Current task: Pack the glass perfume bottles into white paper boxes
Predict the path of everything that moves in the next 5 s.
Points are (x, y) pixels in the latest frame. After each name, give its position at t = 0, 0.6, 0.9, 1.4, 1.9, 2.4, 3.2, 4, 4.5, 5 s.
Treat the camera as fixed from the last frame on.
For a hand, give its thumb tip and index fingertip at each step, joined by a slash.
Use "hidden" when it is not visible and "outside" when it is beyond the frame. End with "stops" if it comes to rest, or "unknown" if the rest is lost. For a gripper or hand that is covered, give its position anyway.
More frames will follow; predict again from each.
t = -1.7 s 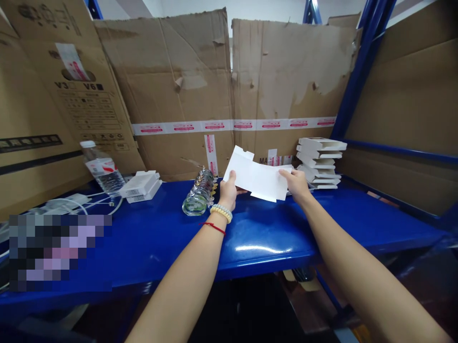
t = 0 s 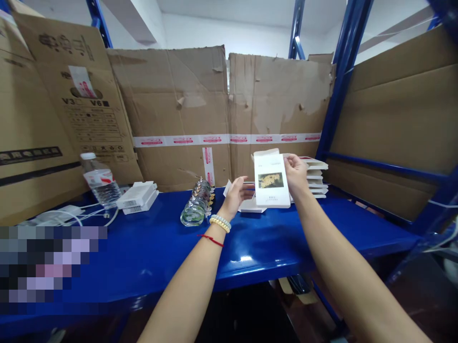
white box with yellow picture: (271, 180) (264, 198) (260, 212) (245, 177) (247, 176) (244, 184) (254, 175) (255, 177) (253, 173) (252, 169)
left hand: (244, 177)/(248, 179) (256, 193)/(257, 186) (258, 198)/(259, 195) (250, 183)/(226, 176) (241, 178)/(234, 171) (238, 181)/(237, 177) (248, 193)/(247, 173) (253, 194)/(250, 181) (252, 187)/(246, 180) (252, 186)/(244, 174)
right hand: (281, 156)/(281, 159) (290, 166)/(270, 172) (272, 196)/(262, 192) (260, 178)/(260, 178) (261, 189)/(259, 172) (256, 191)/(250, 180) (260, 188)/(266, 174) (261, 187)/(266, 173) (262, 186)/(264, 173) (261, 188)/(262, 170)

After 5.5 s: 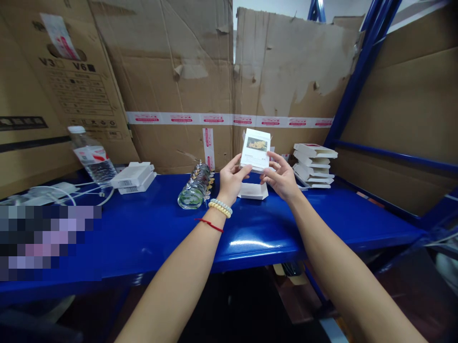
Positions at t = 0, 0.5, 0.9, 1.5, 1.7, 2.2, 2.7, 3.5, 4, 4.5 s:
white folded cardboard insert: (253, 191) (253, 191) (253, 191) (259, 172) (279, 151) (283, 147) (266, 161) (255, 167) (251, 165) (258, 168)
white box with yellow picture: (255, 151) (255, 156) (238, 147) (225, 145) (235, 156) (246, 174) (239, 167) stops
left hand: (253, 165)/(243, 154) (254, 168)/(241, 159) (243, 165)/(239, 163) (239, 165)/(230, 162) (243, 177)/(233, 167) (242, 190)/(231, 173) (259, 169)/(251, 159) (260, 172)/(246, 164) (256, 172)/(245, 163) (253, 166)/(255, 161)
right hand: (264, 170)/(267, 153) (260, 177)/(267, 163) (263, 175)/(264, 162) (280, 175)/(275, 168) (294, 167)/(293, 163) (291, 169)/(294, 163) (281, 166)/(283, 164) (264, 169)/(253, 162) (257, 174)/(255, 156) (255, 181)/(264, 160)

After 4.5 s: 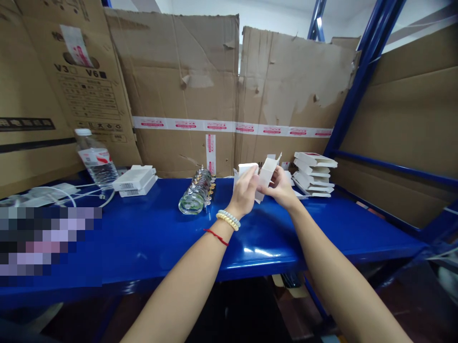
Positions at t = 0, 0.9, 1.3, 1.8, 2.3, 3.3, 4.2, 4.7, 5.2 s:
white folded cardboard insert: (260, 175) (266, 181) (267, 182) (270, 179) (289, 171) (274, 170) (251, 175) (255, 175) (255, 174)
white box with yellow picture: (238, 178) (246, 182) (240, 184) (241, 179) (253, 182) (260, 186) (252, 190) stops
left hand: (255, 173)/(257, 168) (254, 193)/(245, 192) (251, 188)/(229, 174) (246, 190)/(234, 183) (255, 192)/(249, 185) (264, 198)/(260, 186) (251, 186)/(247, 176) (249, 187)/(240, 174) (252, 183)/(246, 181)
right hand: (257, 188)/(266, 167) (268, 181)/(262, 181) (260, 183)/(265, 180) (266, 177)/(271, 170) (292, 166)/(283, 168) (262, 177)/(281, 163) (255, 184)/(259, 182) (270, 171)/(271, 173) (265, 172)/(262, 181)

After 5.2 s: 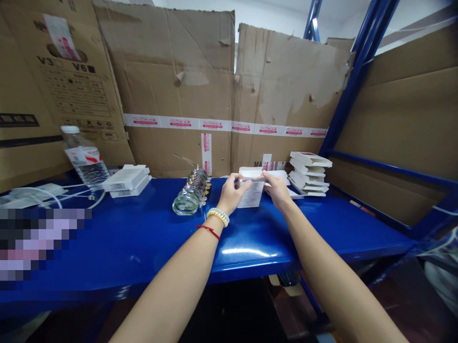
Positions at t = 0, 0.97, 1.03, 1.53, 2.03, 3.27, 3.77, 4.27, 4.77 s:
white box with yellow picture: (250, 190) (200, 141) (160, 139) (124, 171) hidden (124, 169) stops
white box with red picture: (311, 158) (311, 158) (311, 158) (311, 158) (311, 158) (276, 141) (246, 186) (248, 192) (248, 190)
left hand: (248, 183)/(242, 181) (200, 168)/(182, 146) (169, 161)/(147, 142) (135, 180)/(108, 171) unknown
right hand: (261, 172)/(259, 181) (281, 164)/(274, 164) (279, 165)/(272, 165) (260, 174)/(257, 175) (246, 186)/(247, 182) (281, 155)/(295, 142) (254, 179)/(257, 180) (270, 192)/(272, 191) (269, 189)/(271, 190)

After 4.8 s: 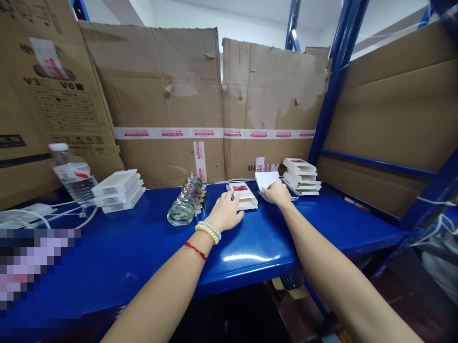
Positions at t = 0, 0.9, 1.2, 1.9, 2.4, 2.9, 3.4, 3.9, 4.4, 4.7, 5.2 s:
white box with red picture: (243, 194) (242, 195) (242, 195) (240, 179) (244, 175) (245, 179) (239, 177) (239, 173) stops
left hand: (242, 211)/(240, 202) (242, 213)/(241, 206) (239, 210)/(237, 209) (233, 194)/(237, 190) (233, 189)/(238, 183) (237, 187)/(234, 174) (233, 184)/(231, 177) (238, 187)/(236, 180) (231, 190)/(232, 181) (233, 188)/(233, 179) (239, 191)/(235, 180)
right hand: (264, 192)/(266, 192) (263, 191)/(260, 192) (261, 189)/(261, 188) (246, 192)/(247, 172) (251, 185)/(250, 170) (249, 185)/(250, 171) (248, 195)/(245, 170) (248, 187)/(247, 170) (245, 192)/(244, 172) (245, 191)/(245, 171) (251, 185)/(247, 171)

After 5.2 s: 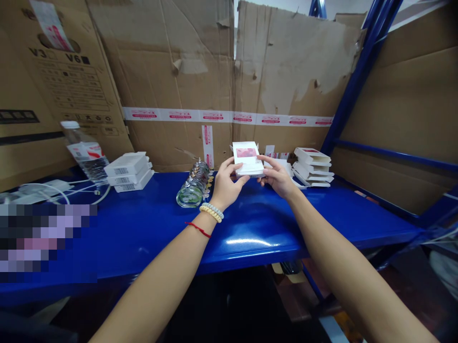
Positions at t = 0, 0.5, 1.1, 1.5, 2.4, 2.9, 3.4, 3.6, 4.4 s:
white box with red picture: (248, 158) (247, 159) (248, 165) (245, 178) (235, 168) (235, 164) (235, 160) stops
white folded cardboard insert: (284, 167) (284, 167) (284, 167) (277, 164) (266, 152) (234, 152) (250, 157) (261, 164) (256, 159)
left hand: (247, 177)/(244, 166) (247, 176)/(243, 169) (242, 183)/(234, 171) (239, 190)/(235, 182) (245, 171)/(236, 160) (241, 164)/(230, 155) (240, 173)/(236, 153) (250, 185)/(243, 152) (251, 176)/(238, 152)
right hand: (261, 172)/(256, 157) (256, 175)/(255, 159) (254, 176)/(260, 179) (266, 171)/(263, 170) (277, 157)/(272, 155) (250, 176)/(247, 175) (260, 166)/(254, 163) (258, 167)/(256, 167) (266, 164)/(250, 164)

